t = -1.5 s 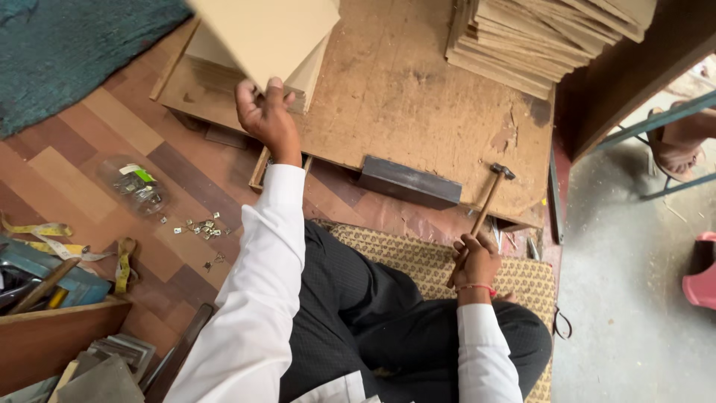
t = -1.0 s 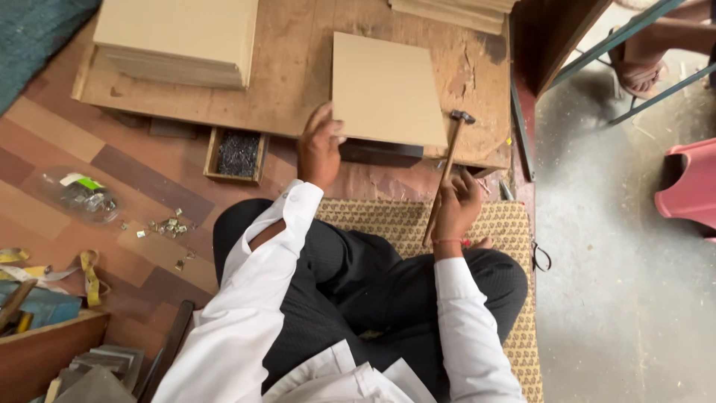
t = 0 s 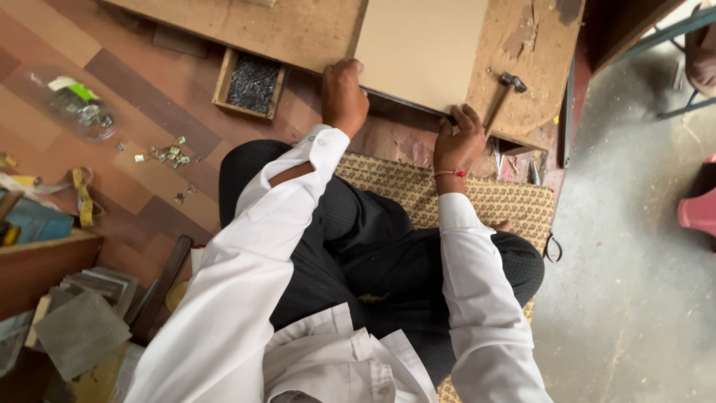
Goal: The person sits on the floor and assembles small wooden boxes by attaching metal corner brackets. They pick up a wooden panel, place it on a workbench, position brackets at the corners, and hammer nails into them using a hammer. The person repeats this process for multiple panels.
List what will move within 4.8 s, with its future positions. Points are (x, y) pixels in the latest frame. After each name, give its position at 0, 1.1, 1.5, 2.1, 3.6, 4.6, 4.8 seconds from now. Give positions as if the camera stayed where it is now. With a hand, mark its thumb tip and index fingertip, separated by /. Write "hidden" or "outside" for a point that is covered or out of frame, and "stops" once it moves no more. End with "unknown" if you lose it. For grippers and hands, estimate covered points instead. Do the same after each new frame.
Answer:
small metal bracket: hidden hidden (347, 101) (405, 138) (414, 124) (418, 87) (417, 88)
left hand: (355, 88)/(360, 69) (189, 121)/(182, 114) (334, 101)/(340, 89) (400, 133)/(401, 131) (258, 78)/(260, 78) (258, 84)/(261, 85) (265, 76)/(263, 75)
right hand: (446, 121)/(457, 110) (377, 169)/(382, 168) (400, 135)/(395, 128) (412, 135)/(410, 135) (415, 129)/(413, 127) (420, 92)/(424, 96) (419, 93)/(423, 96)

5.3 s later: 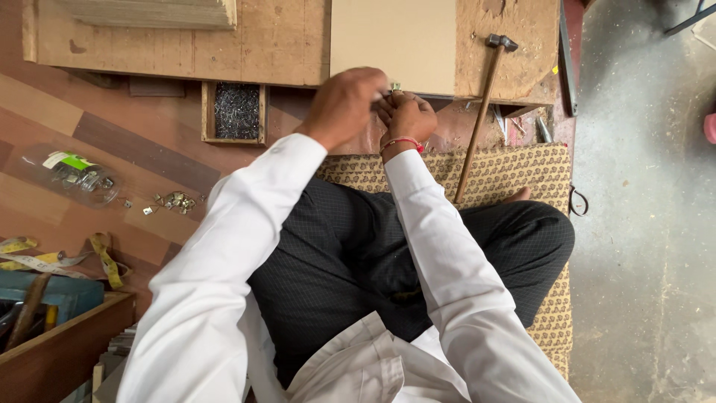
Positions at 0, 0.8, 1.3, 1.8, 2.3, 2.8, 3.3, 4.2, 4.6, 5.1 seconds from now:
wooden-handled hammer: (479, 121) (479, 121) (479, 121) (479, 121) (479, 121) (453, 130) (436, 141) (438, 140) (464, 153) (453, 158)
left hand: (376, 90)/(381, 94) (369, 72)/(372, 70) (389, 76)/(390, 81) (387, 84)/(389, 86) (388, 85)/(389, 90) (386, 82)/(389, 90) (387, 82)/(387, 88) (386, 84)/(393, 90) (344, 66)/(343, 56) (234, 123)/(242, 122)
right hand: (400, 93)/(403, 93) (400, 87)/(400, 91) (404, 90)/(400, 93) (399, 92)/(399, 96) (420, 98)/(424, 96) (441, 168)/(457, 146) (434, 186)/(444, 162) (438, 186)/(443, 161) (458, 179)/(469, 155) (450, 171)/(452, 152)

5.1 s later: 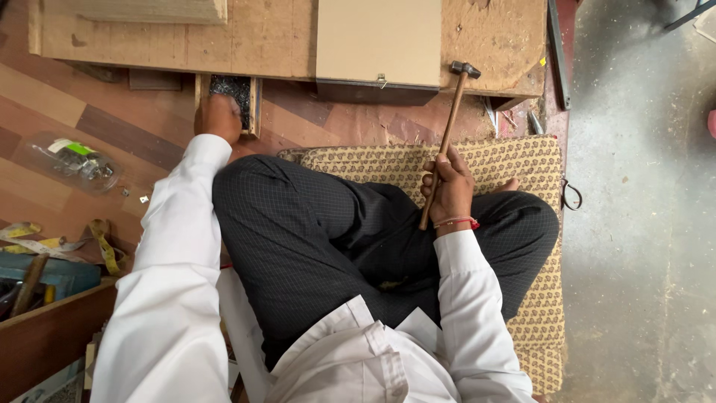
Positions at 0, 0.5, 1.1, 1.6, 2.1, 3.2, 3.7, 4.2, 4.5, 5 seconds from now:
wooden-handled hammer: (444, 144) (443, 145) (444, 147) (443, 149) (418, 134) (430, 121) (443, 125) (419, 131) (418, 136) (412, 143)
left hand: (232, 117)/(239, 115) (220, 104)/(225, 97) (379, 69)/(379, 73) (372, 75)/(379, 76) (381, 74)/(383, 77) (369, 75)/(381, 68) (375, 79)/(385, 80) (371, 72)/(372, 84) stops
right hand: (443, 159)/(445, 141) (440, 157)/(444, 140) (440, 158)/(435, 146) (438, 161)/(432, 153) (422, 174)/(433, 145) (432, 175)/(440, 146) (438, 178)/(452, 151) (425, 175)/(434, 147) (424, 176)/(432, 148) (425, 179)/(431, 153)

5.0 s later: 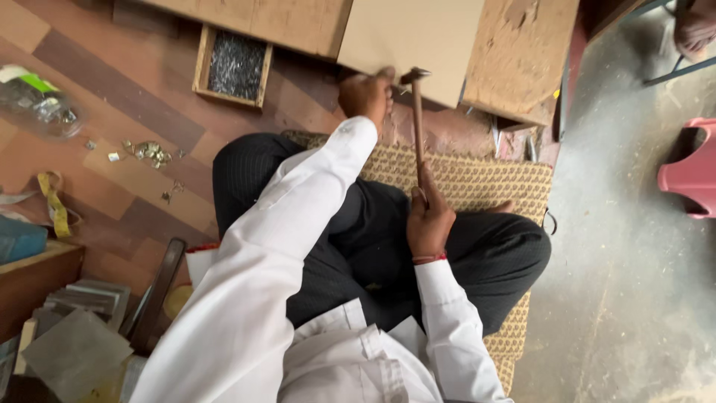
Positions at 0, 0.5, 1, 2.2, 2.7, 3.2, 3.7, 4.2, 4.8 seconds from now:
tan wooden panel: (412, 36) (413, 37) (411, 11) (417, 35) (419, 39) (421, 39) (419, 42) (420, 34) (437, 24)
wooden-handled hammer: (420, 151) (452, 148) (459, 163) (457, 147) (426, 151) (417, 152) (433, 138) (452, 152) (455, 161)
small metal bracket: (402, 87) (402, 87) (402, 87) (402, 87) (402, 87) (402, 87) (402, 87) (402, 87) (428, 104)
left hand: (392, 68)/(387, 85) (392, 64)/(388, 87) (376, 37)/(379, 29) (379, 65)/(362, 27) (377, 63)/(352, 20) (373, 61)/(355, 22) (373, 58)/(356, 24) (384, 62)/(347, 30) (385, 55)/(388, 44)
right hand: (424, 188)/(437, 165) (439, 187)/(455, 165) (446, 176)/(458, 158) (436, 184)/(456, 160) (421, 189)/(434, 165) (419, 192)/(432, 166) (423, 191)/(430, 162) (440, 186)/(453, 164) (444, 171)/(448, 156)

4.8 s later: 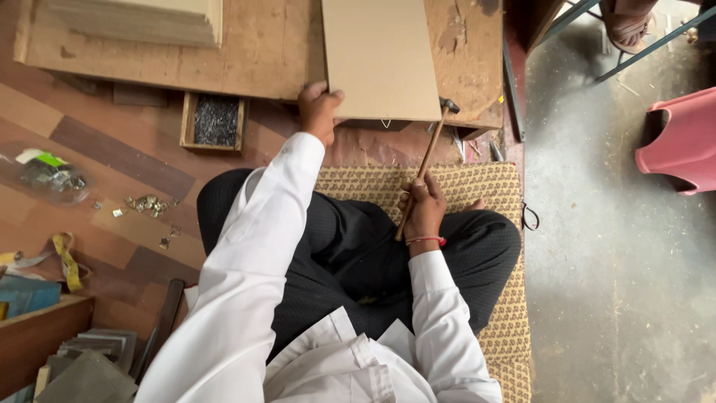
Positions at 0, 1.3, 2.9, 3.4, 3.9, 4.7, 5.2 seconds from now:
tan wooden panel: (140, 3) (140, 3) hidden hidden (386, 55) (408, 59) (459, 24)
wooden-handled hammer: (424, 170) (413, 160) (413, 142) (442, 128) hidden hidden (448, 111)
left hand: (344, 89)/(345, 81) outside unknown
right hand: (417, 181)/(421, 168) (456, 130)/(452, 120) (415, 133)/(425, 135) (426, 134)/(441, 124) (456, 109)/(445, 106) (459, 113)/(453, 101) (477, 103)/(479, 86)

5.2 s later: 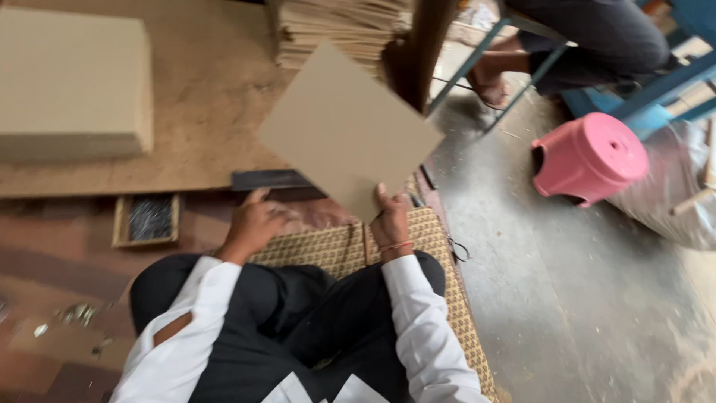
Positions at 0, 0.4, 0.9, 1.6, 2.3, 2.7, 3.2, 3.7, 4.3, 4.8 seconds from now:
tan wooden panel: (349, 132) (275, 149) (273, 138) (270, 131) (266, 143) stops
small metal bracket: hidden hidden hidden hidden hidden hidden (182, 222) (283, 232) (296, 206) (288, 185)
left hand: (283, 208)/(279, 199) (248, 184)/(245, 171) (257, 194)/(242, 169) (255, 188)/(238, 166) (33, 329)/(26, 317) (88, 310)/(90, 305) (181, 229)/(178, 222) (279, 226)/(280, 230) (150, 216)/(146, 212) (149, 230)/(149, 230)
right hand: (380, 185)/(380, 172) (312, 191)/(297, 171) (330, 190)/(331, 174) (322, 182)/(325, 169) (291, 251)/(293, 239) (293, 252)/(295, 239) (280, 243)/(280, 232) (286, 234)/(284, 235) (303, 209)/(299, 210) (293, 185)/(292, 192)

